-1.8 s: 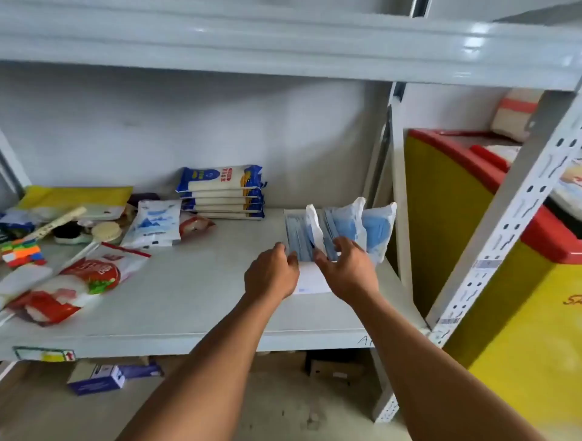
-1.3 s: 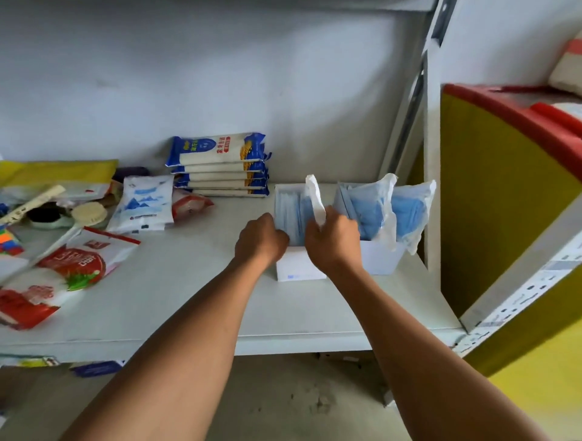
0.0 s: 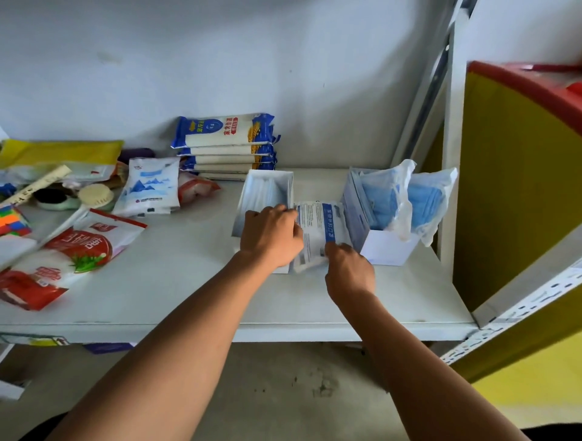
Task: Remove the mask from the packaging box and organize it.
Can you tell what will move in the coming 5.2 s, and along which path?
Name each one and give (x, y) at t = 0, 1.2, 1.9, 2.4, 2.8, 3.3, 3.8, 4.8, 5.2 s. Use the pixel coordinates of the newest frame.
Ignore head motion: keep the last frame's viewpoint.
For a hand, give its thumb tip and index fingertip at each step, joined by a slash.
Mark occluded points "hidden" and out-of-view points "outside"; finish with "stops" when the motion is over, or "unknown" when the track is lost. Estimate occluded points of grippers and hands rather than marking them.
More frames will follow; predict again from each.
plastic pack of blue masks: (320, 232) (318, 267) (318, 267) hidden hidden hidden hidden hidden hidden
plastic pack of blue masks: (389, 197) (330, 225) (321, 237) (321, 237) hidden hidden hidden hidden hidden
plastic pack of blue masks: (429, 202) (429, 202) (412, 195) (328, 214) (324, 214) stops
left hand: (295, 220)/(293, 216) (299, 192)/(302, 206) (302, 220)/(303, 223) (267, 199)/(267, 186) (264, 205)/(257, 201) (285, 213)/(274, 210) (285, 226)/(278, 209) (286, 211)/(269, 218) (268, 223)/(262, 196)
right hand: (334, 266)/(328, 248) (340, 231)/(344, 241) (433, 194)/(437, 191) (340, 246)/(332, 230) (321, 241)/(326, 224) (365, 213)/(369, 214) (354, 209)/(362, 200) (289, 224)/(293, 212) (292, 225)/(295, 216)

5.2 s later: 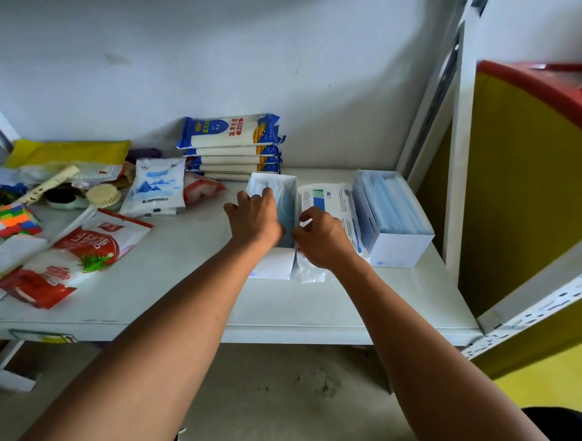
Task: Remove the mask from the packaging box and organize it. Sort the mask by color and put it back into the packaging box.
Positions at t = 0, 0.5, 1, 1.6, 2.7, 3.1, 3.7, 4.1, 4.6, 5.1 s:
bunch of wrapped blue masks: (282, 205) (283, 206) (284, 164) (312, 165) (297, 164) (300, 170) (276, 155) (298, 149) (301, 155) (314, 161)
wrapped blue mask: hidden hidden hidden hidden hidden (337, 175) (408, 169) hidden hidden hidden
wrapped white mask: hidden hidden hidden hidden hidden hidden (308, 168) (329, 167) (343, 181) (349, 181)
left hand: (272, 225)/(266, 198) (276, 223)/(273, 219) (267, 174)/(261, 164) (303, 182)/(296, 171) (293, 186)/(284, 176) (303, 183)/(297, 189) (293, 183)/(290, 184) (309, 175)/(306, 182) (304, 164)/(303, 195) (308, 175)/(288, 159)
right hand: (296, 228)/(299, 219) (296, 229)/(298, 226) (312, 214)/(300, 223) (309, 191)/(310, 183) (295, 194)/(299, 191) (319, 196)/(323, 190) (385, 174)/(391, 174) (365, 154)/(334, 169) (334, 183)/(335, 180) (334, 185)/(335, 181)

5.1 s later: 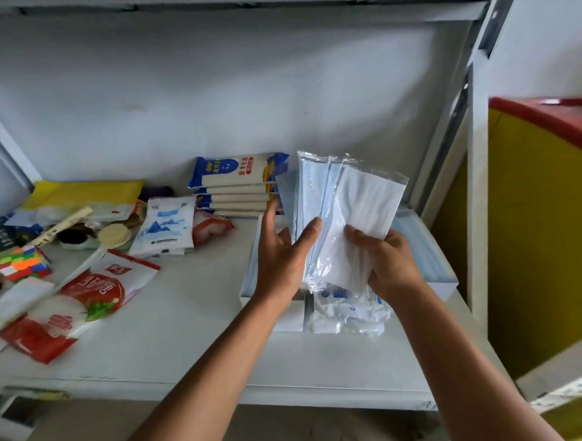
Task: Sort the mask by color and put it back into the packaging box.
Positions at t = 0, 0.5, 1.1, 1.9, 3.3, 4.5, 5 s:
bunch of wrapped blue masks: (326, 218) (308, 218) (278, 225) (279, 231) (290, 247) (296, 291) (296, 291)
wrapped white mask: (362, 227) (359, 225) (398, 199) (391, 219) (399, 235) hidden hidden
left hand: (319, 223)/(297, 206) (326, 224)/(322, 229) (276, 213)/(270, 215) (278, 219)/(266, 220) (287, 252)/(279, 250) (309, 229)/(301, 227) (307, 231)/(300, 230)
right hand: (346, 231)/(347, 227) (350, 222)/(350, 227) (407, 240)/(410, 224) (408, 255)/(412, 242) (388, 252)/(400, 263) (397, 261)/(423, 255) (402, 263)/(428, 249)

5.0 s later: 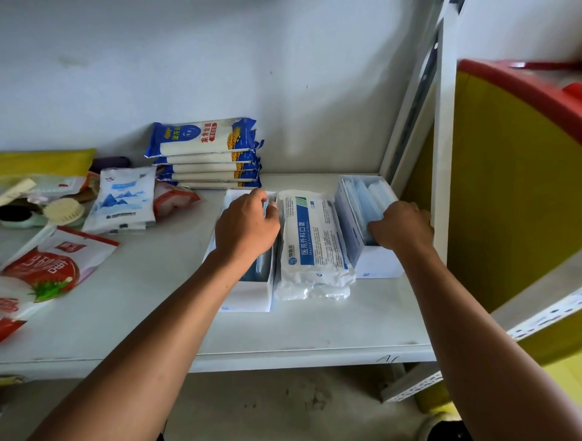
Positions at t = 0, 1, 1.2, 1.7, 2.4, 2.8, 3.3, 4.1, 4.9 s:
bunch of wrapped blue masks: (375, 205) (385, 157) (348, 162) (327, 193) (321, 200) (335, 204) (332, 205) (341, 202) (360, 199)
bunch of wrapped white masks: hidden hidden hidden (273, 181) (238, 187) (247, 190) (253, 192) (272, 199) (235, 196)
left hand: (271, 199)/(265, 198) (290, 192)/(273, 182) (309, 174)/(307, 176) (295, 208)/(301, 211) (274, 222)/(271, 209) (273, 214)/(268, 206) (270, 217)/(273, 212) (287, 217)/(291, 232) (230, 201)/(229, 205)
right hand: (368, 229)/(393, 214) (402, 171)/(404, 184) (360, 185)/(353, 192) (316, 220)/(316, 208) (307, 228)/(309, 217) (323, 233)/(319, 218) (315, 234)/(311, 222) (317, 227)/(317, 217) (341, 216)/(348, 202)

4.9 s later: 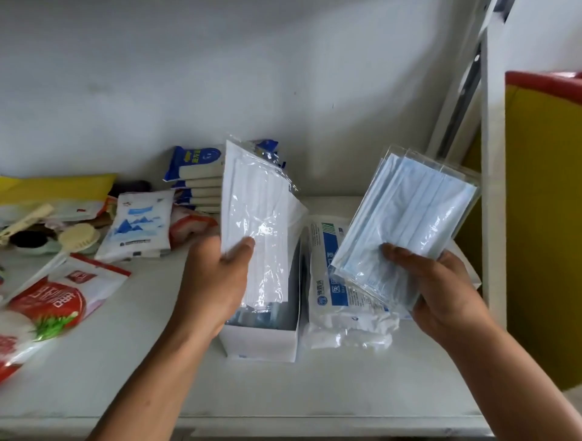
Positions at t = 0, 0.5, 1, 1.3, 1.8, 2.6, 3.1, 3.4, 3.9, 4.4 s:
bunch of wrapped blue masks: (406, 229) (406, 232) (387, 244) (383, 246) (375, 261) (391, 242) (396, 245) (392, 247) (391, 248) (363, 250)
bunch of wrapped white masks: (258, 225) (253, 238) (280, 258) (287, 272) (290, 266) stops
left hand: (253, 231)/(251, 236) (237, 248)/(236, 248) (259, 251)/(254, 268) (281, 261)/(258, 281) (288, 255)/(277, 247) (297, 256)/(267, 286) (278, 253)/(274, 245) (279, 255)/(272, 276) (280, 247)/(275, 260) (346, 246)/(333, 230)
right hand: (383, 250)/(389, 232) (383, 253)/(385, 236) (375, 266)/(374, 247) (372, 268)/(372, 249) (368, 275)/(366, 254) (395, 255)/(383, 245) (399, 255)/(387, 244) (397, 256)/(386, 246) (396, 258)/(385, 247) (366, 274)/(358, 253)

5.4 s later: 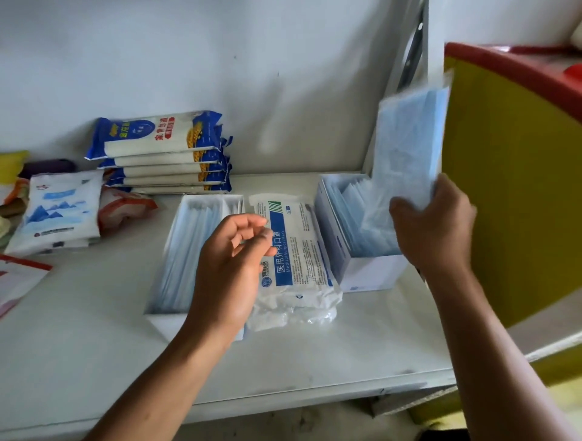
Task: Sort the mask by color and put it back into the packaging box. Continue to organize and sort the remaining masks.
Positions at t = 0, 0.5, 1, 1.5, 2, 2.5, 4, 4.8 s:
wrapped white mask: hidden hidden hidden hidden (324, 170) (175, 201) (216, 248) (218, 249)
bunch of wrapped blue masks: (407, 159) (359, 210) stops
left hand: (265, 229)/(269, 225) (264, 231)/(271, 228) (267, 233)/(272, 230) (268, 235)/(274, 232) (289, 232)/(290, 228) (171, 213)/(170, 222) (218, 236)/(199, 261) (228, 222)/(223, 227)
right hand: (400, 197)/(415, 196) (365, 231)/(377, 204) (351, 221)/(355, 211) (358, 235)/(366, 242) (367, 180)/(363, 195) (314, 215)/(306, 222) (386, 214)/(385, 219) (358, 230)/(389, 212)

